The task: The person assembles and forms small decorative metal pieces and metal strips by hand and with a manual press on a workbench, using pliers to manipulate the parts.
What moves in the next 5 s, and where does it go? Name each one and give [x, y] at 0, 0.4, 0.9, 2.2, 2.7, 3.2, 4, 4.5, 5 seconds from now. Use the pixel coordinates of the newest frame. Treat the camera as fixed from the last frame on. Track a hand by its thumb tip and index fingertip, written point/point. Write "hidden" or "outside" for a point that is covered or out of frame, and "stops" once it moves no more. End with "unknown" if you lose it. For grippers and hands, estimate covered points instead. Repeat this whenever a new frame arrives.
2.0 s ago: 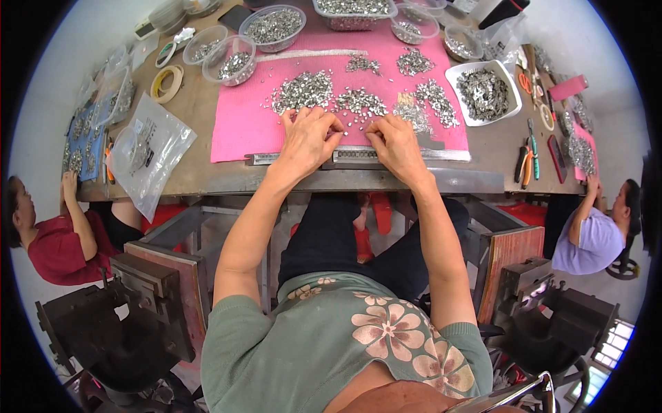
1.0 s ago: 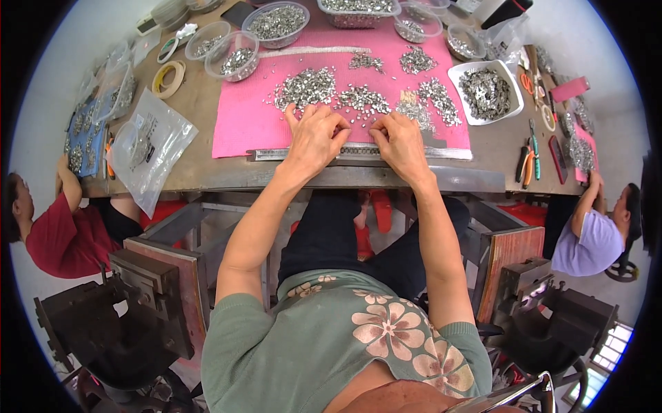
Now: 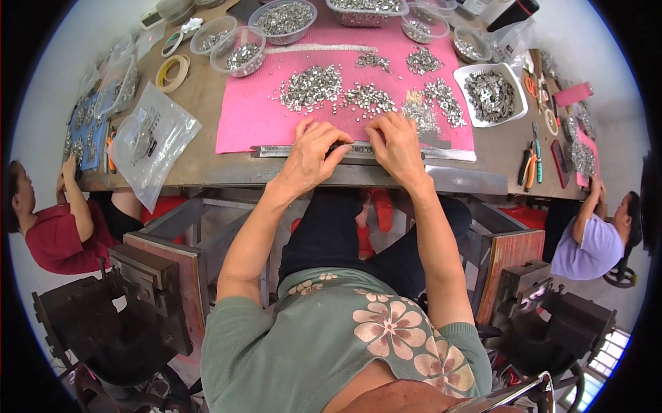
left hand: [346, 149]/[346, 142] [351, 149]/[346, 140] [358, 148]/[348, 136] [363, 117]/[357, 114] [363, 117]/[359, 114] [375, 150]/[370, 144] [363, 115]/[361, 110] [386, 153]/[383, 146] [375, 152]/[375, 146]
right hand: [369, 131]/[372, 129] [365, 141]/[365, 137] [376, 132]/[378, 130] [386, 134]/[387, 129] [389, 145]/[389, 140] [392, 144]/[395, 138] [379, 112]/[381, 106] [383, 114]/[385, 111] [400, 153]/[403, 148]

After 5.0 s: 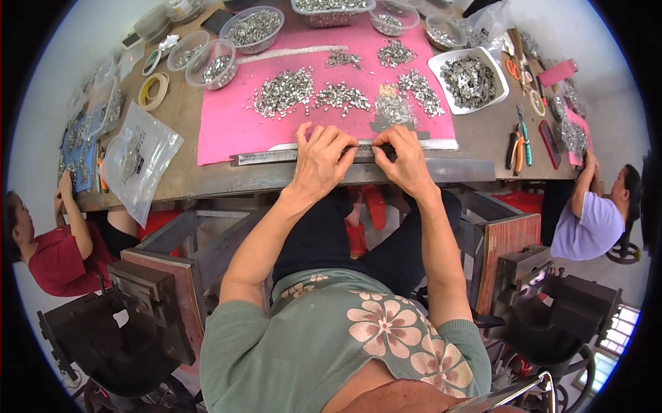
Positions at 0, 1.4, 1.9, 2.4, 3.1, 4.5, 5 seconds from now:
flat silver metal strip: [269, 157] [267, 156] [264, 161] [352, 146] [341, 154] stops
left hand: [352, 150]/[351, 144] [266, 165]/[255, 147] [255, 171]/[250, 144] [365, 163]/[369, 141] [362, 91]/[365, 80] [338, 125]/[336, 121] [341, 117]/[335, 115]
right hand: [378, 149]/[381, 144] [378, 149]/[377, 142] [387, 148]/[385, 142] [403, 156]/[407, 139] [379, 81]/[381, 75] [367, 134]/[368, 131] [378, 156]/[378, 151]

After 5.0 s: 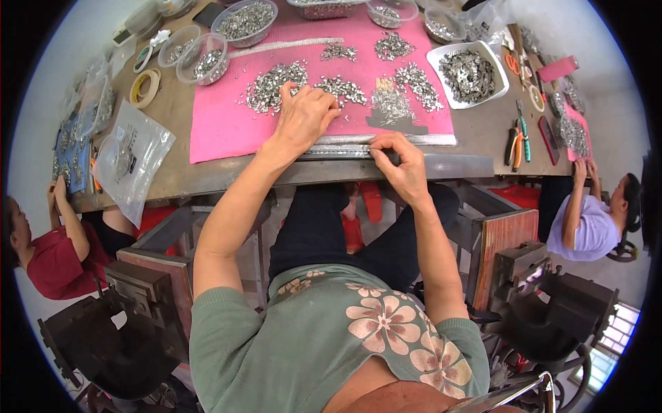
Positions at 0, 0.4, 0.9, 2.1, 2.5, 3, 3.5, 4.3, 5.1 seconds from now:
left hand: [337, 111]/[331, 109] [336, 111]/[331, 109] [332, 111]/[331, 107] [354, 148]/[353, 144] [355, 151]/[353, 147] [355, 159]/[355, 151] [350, 59]/[345, 56] [347, 125]/[344, 121] [348, 124]/[346, 120]
right hand: [374, 151]/[375, 146] [374, 153]/[375, 147] [375, 141]/[372, 135] [370, 154]/[372, 148] [378, 150]/[376, 144] [379, 151]/[377, 145] [376, 151]/[375, 146] [399, 133]/[390, 123] [379, 126]/[386, 123]

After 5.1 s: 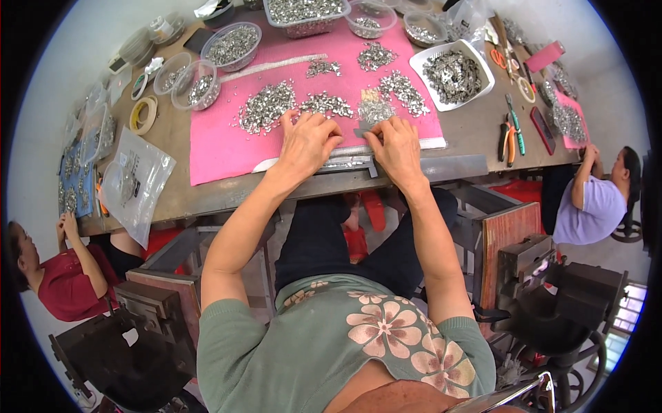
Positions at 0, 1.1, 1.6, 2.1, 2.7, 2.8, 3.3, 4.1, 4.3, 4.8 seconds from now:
left hand: [338, 137]/[336, 134] [338, 130]/[336, 127] [341, 158]/[340, 155] [344, 167]/[343, 162] [336, 135]/[334, 129] [337, 137]/[334, 132] [338, 80]/[340, 76] [350, 123]/[348, 119] [349, 118]/[346, 114] [352, 122]/[352, 117]
right hand: [369, 136]/[375, 133] [360, 160]/[362, 158] [356, 163]/[359, 157] [370, 156]/[369, 151] [374, 130]/[368, 126] [374, 130]/[370, 125] [384, 145]/[386, 143] stops

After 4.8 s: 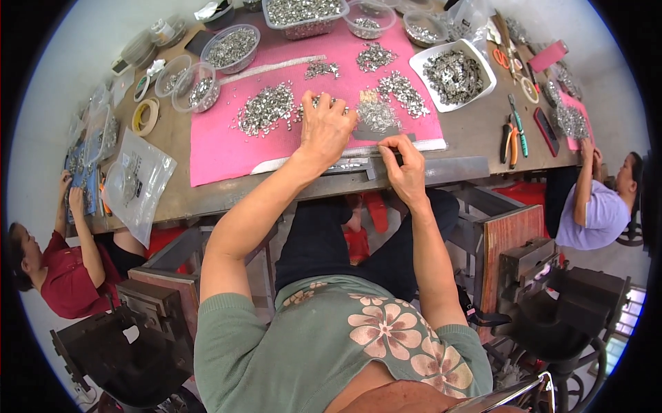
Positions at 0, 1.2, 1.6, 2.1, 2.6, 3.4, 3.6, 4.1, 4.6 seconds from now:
left hand: [350, 123]/[350, 118] [339, 134]/[337, 132] [338, 161]/[336, 157] [339, 162]/[336, 159] [341, 168]/[342, 161] [318, 134]/[317, 130] [327, 138]/[325, 135] [342, 162]/[340, 159] [341, 164]/[341, 161]
right hand: [382, 147]/[384, 145] [353, 163]/[353, 161] [370, 154]/[366, 147] stops

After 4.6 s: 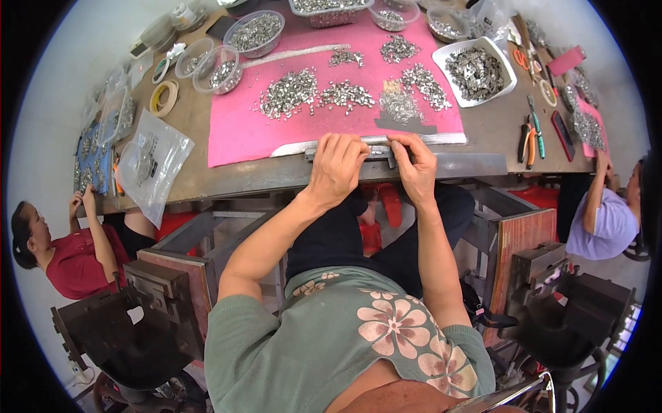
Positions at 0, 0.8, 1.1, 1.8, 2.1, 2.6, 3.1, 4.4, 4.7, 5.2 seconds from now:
left hand: [363, 153]/[363, 149] [314, 132]/[313, 125] [271, 112]/[266, 106] [306, 134]/[304, 132] [321, 147]/[320, 145] [328, 155]/[325, 153] [330, 164]/[328, 152] [278, 107]/[275, 100] [269, 101]/[270, 95] [261, 87]/[257, 86]
right hand: [394, 142]/[391, 137] [342, 106]/[338, 100] [277, 89]/[275, 87] [343, 127]/[347, 121] [345, 128]/[347, 122] unknown

